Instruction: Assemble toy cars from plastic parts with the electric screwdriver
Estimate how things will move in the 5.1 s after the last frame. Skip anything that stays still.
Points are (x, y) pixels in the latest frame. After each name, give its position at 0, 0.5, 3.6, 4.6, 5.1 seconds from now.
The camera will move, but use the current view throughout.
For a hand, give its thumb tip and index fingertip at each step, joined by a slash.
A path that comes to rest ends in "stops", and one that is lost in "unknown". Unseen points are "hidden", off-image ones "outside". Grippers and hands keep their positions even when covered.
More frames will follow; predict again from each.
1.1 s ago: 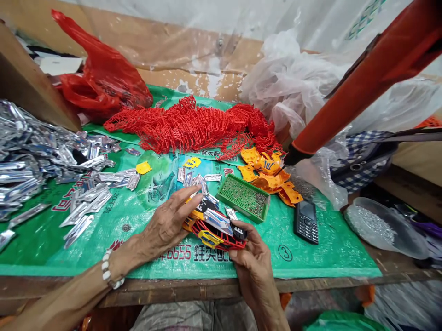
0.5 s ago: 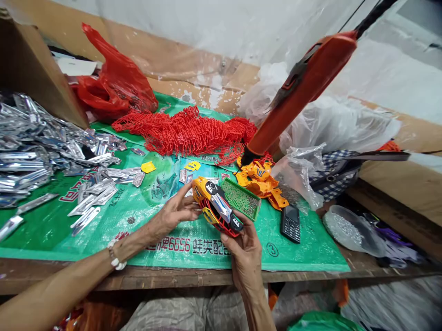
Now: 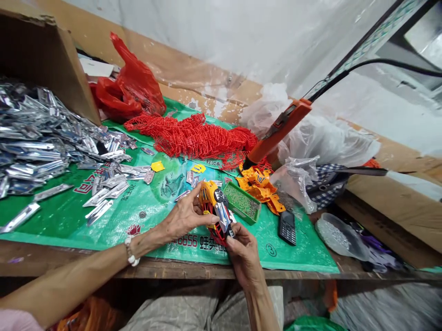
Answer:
black toy car body: (222, 211) (242, 213) hidden (201, 191) (201, 196)
red plastic car frame: (215, 225) (202, 225) (181, 170) (189, 195) (191, 192)
orange-yellow plastic car panel: (208, 198) (207, 188) hidden hidden hidden
left hand: (220, 220)/(212, 183) (203, 214)/(211, 187) (181, 156)/(176, 151) (191, 183)/(191, 179) (203, 188)/(199, 181)
right hand: (228, 238)/(232, 239) (256, 232)/(254, 231) unknown

